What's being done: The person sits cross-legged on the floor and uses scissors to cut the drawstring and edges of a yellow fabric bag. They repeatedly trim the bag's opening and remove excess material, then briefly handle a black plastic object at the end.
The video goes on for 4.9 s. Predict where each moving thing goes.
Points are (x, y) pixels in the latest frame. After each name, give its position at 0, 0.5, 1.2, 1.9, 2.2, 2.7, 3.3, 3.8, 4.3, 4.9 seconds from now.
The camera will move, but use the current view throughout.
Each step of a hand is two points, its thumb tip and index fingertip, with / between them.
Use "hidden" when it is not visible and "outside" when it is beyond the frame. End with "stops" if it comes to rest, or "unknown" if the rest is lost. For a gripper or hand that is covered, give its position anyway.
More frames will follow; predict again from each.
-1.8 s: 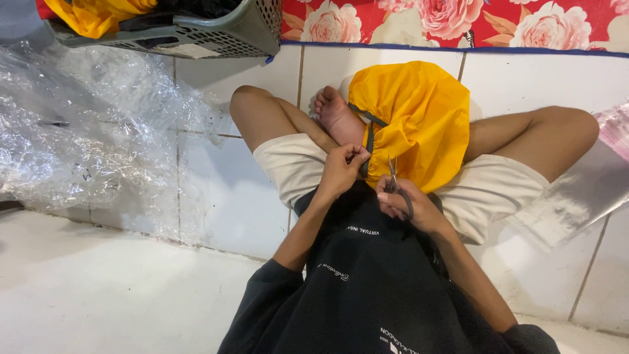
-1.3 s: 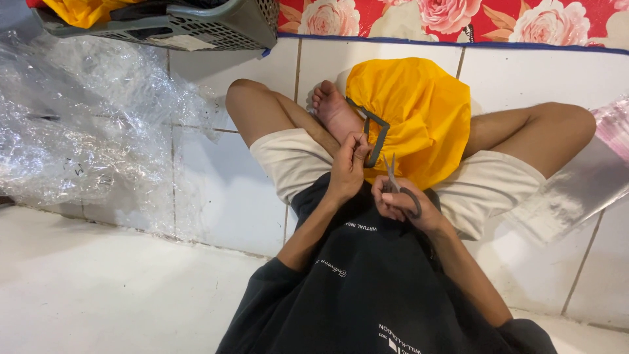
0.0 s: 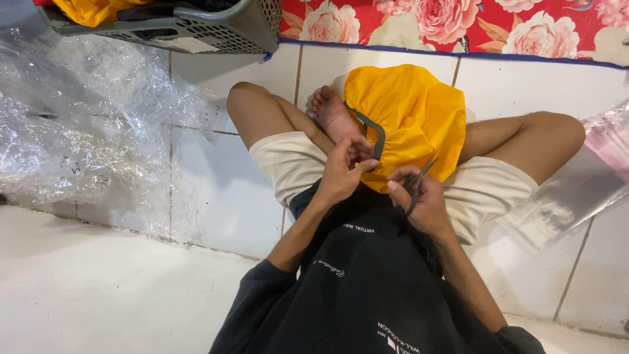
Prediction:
black-handled scissors: (418, 181) (406, 173) (420, 169) (419, 169) (412, 171) (428, 188) (399, 184) (399, 184) (401, 185) (405, 186)
left hand: (378, 159)/(371, 144) (379, 157)/(384, 144) (380, 152)/(383, 139) (381, 160)/(394, 144) (379, 164)/(389, 161) (378, 160)/(383, 147) (381, 167)/(394, 155) (381, 169)/(396, 161) (383, 170)/(394, 168) (382, 167)/(392, 161)
right hand: (385, 185)/(386, 179) (386, 165)/(392, 150) (391, 166)/(394, 157) (396, 160)/(395, 159) (393, 163)/(394, 164) (403, 190)/(417, 182) (390, 202)/(412, 201) (391, 200)/(413, 201) (391, 202)/(418, 202) (394, 203)/(419, 204)

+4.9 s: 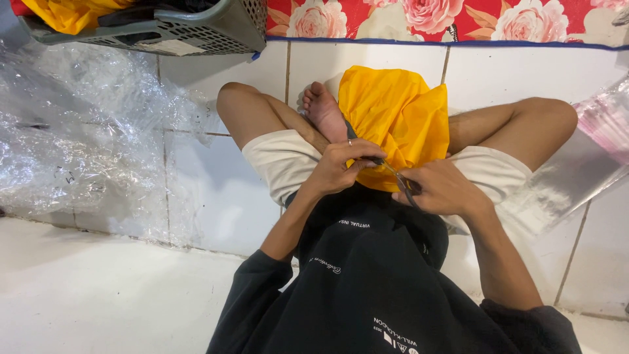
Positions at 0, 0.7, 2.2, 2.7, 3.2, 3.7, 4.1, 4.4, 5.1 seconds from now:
black-handled scissors: (400, 179) (405, 182) (399, 181) (395, 181) (394, 180) (395, 177) (399, 173) (396, 170) (433, 153)
left hand: (375, 162)/(386, 155) (377, 164)/(389, 156) (374, 164)/(383, 136) (373, 164)/(380, 136) (373, 164)/(378, 135) (374, 166)/(384, 142) (377, 173)/(390, 155) (383, 167)/(384, 148) (353, 150)/(355, 142)
right hand: (390, 196)/(415, 196) (390, 200)/(416, 201) (393, 200)/(416, 200) (389, 201)/(412, 202) (403, 196)/(410, 192) (408, 195)/(410, 189) (410, 191)/(413, 181) (410, 191)/(414, 180) (418, 142)/(432, 129)

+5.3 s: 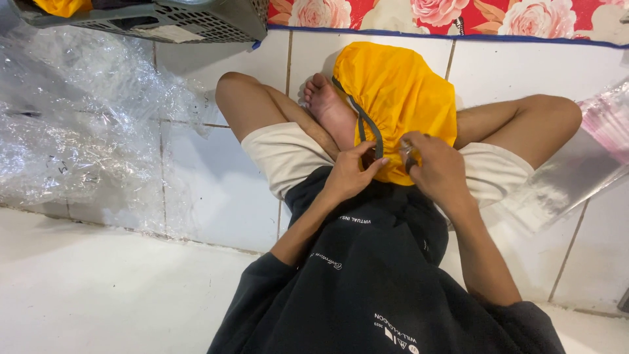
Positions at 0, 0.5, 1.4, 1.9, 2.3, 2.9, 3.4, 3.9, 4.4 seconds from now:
yellow fabric cover with grey trim: (397, 110) (393, 122) (379, 122) (373, 118) (386, 124) (359, 115) (381, 128) stops
black-handled scissors: (408, 155) (435, 167) (476, 147) (470, 173) (446, 180) (472, 154) (449, 159) (492, 152) (489, 145)
left hand: (387, 158)/(383, 146) (381, 169)/(348, 98) (376, 153)/(373, 108) (383, 160)/(381, 115) (368, 142)/(353, 102) (377, 154)/(361, 122) (399, 176)/(396, 133) (360, 135)/(364, 113) (355, 131)/(366, 115)
right hand: (399, 156)/(405, 137) (405, 159)/(420, 152) (434, 140)/(450, 135) (428, 141)/(454, 139) (403, 183)/(410, 175) (433, 142)/(450, 125) (411, 155)/(422, 147) (447, 144)/(464, 137) (448, 137)/(459, 126)

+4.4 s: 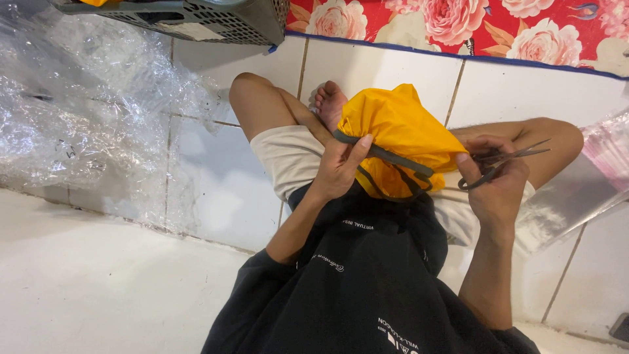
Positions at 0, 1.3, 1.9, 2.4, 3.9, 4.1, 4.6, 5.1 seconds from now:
yellow fabric cover with grey trim: (397, 141) (385, 104) (387, 120) (405, 132) (386, 100) (386, 96) (391, 105) (387, 110)
black-handled scissors: (497, 162) (464, 177) (469, 162) (476, 179) (481, 180) (486, 173) (447, 177) (439, 169)
left hand: (370, 139)/(380, 125) (412, 156)/(399, 133) (431, 186)/(410, 170) (392, 134)/(395, 153) (374, 148)/(325, 86) (391, 157)/(320, 84) (397, 158)/(337, 94) (398, 172)/(387, 129)
right hand: (459, 152)/(469, 143) (420, 168)/(438, 164) (425, 146)/(447, 137) (423, 170)/(447, 166) (435, 175)/(451, 168) (441, 155)/(470, 141) (394, 154)/(418, 147) (400, 152)/(414, 149)

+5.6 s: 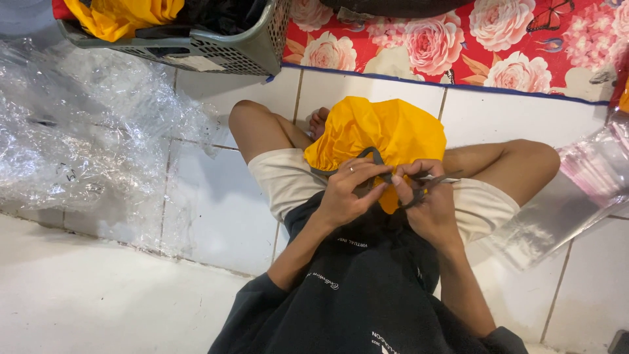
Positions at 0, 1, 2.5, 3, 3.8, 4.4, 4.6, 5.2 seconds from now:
yellow fabric cover with grey trim: (378, 140) (379, 146) (378, 143) (377, 160) (439, 189) (408, 186) (384, 173) (370, 142)
black-handled scissors: (425, 185) (406, 194) (429, 198) (459, 190) (567, 193) (513, 167) (486, 160) (519, 154)
left hand: (386, 184)/(389, 166) (388, 184)/(394, 168) (388, 185)/(390, 144) (376, 185)/(391, 154) (328, 146)/(335, 158) (317, 148)/(326, 145) (323, 141)/(323, 139) (394, 177)/(406, 169)
right hand: (393, 177)/(407, 172) (420, 209)/(414, 190) (393, 200)/(413, 182) (422, 186)/(438, 179) (497, 166)/(502, 162) (461, 156)/(468, 152) (472, 162)/(479, 152) (380, 189)/(384, 187)

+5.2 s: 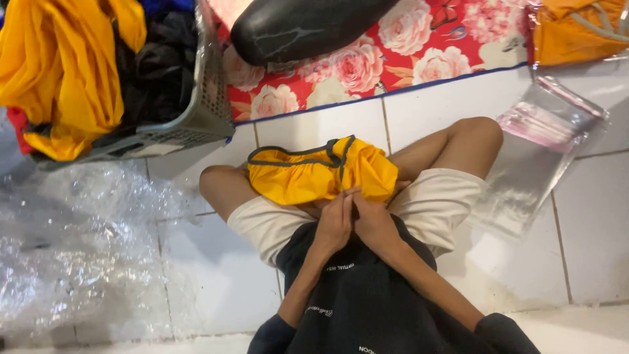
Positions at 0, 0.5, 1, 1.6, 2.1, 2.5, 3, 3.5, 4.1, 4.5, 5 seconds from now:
yellow fabric cover with grey trim: (322, 172) (337, 155) (337, 155) (342, 152) (345, 154) (345, 173) (366, 134) (318, 158) (336, 175) (332, 166) (323, 165)
black-handled scissors: (432, 147) (464, 132) (449, 102) (409, 117) stops
black motorcycle seat: (310, 24) (310, 24) (310, 24) (310, 24) (310, 24) (310, 24) (310, 24) (310, 24) (340, 31) (347, 15) outside
left hand: (349, 196)/(359, 185) (329, 184)/(327, 170) (311, 190)/(302, 172) (315, 191)/(310, 190) (280, 196)/(274, 203) (312, 160)/(307, 162) (249, 177)/(258, 155) (253, 206)/(241, 177) (333, 174)/(331, 175) (323, 163)/(324, 168) (238, 58)/(238, 87)
right hand: (348, 210)/(350, 206) (412, 147)/(432, 127) (437, 113)/(441, 107) (375, 174)/(353, 148) (391, 170)/(385, 157) (385, 201)/(381, 186) (430, 130)/(461, 64) (384, 138)/(379, 110) (352, 36)/(370, 52) (380, 5)/(390, 15) (390, 34)/(393, 41)

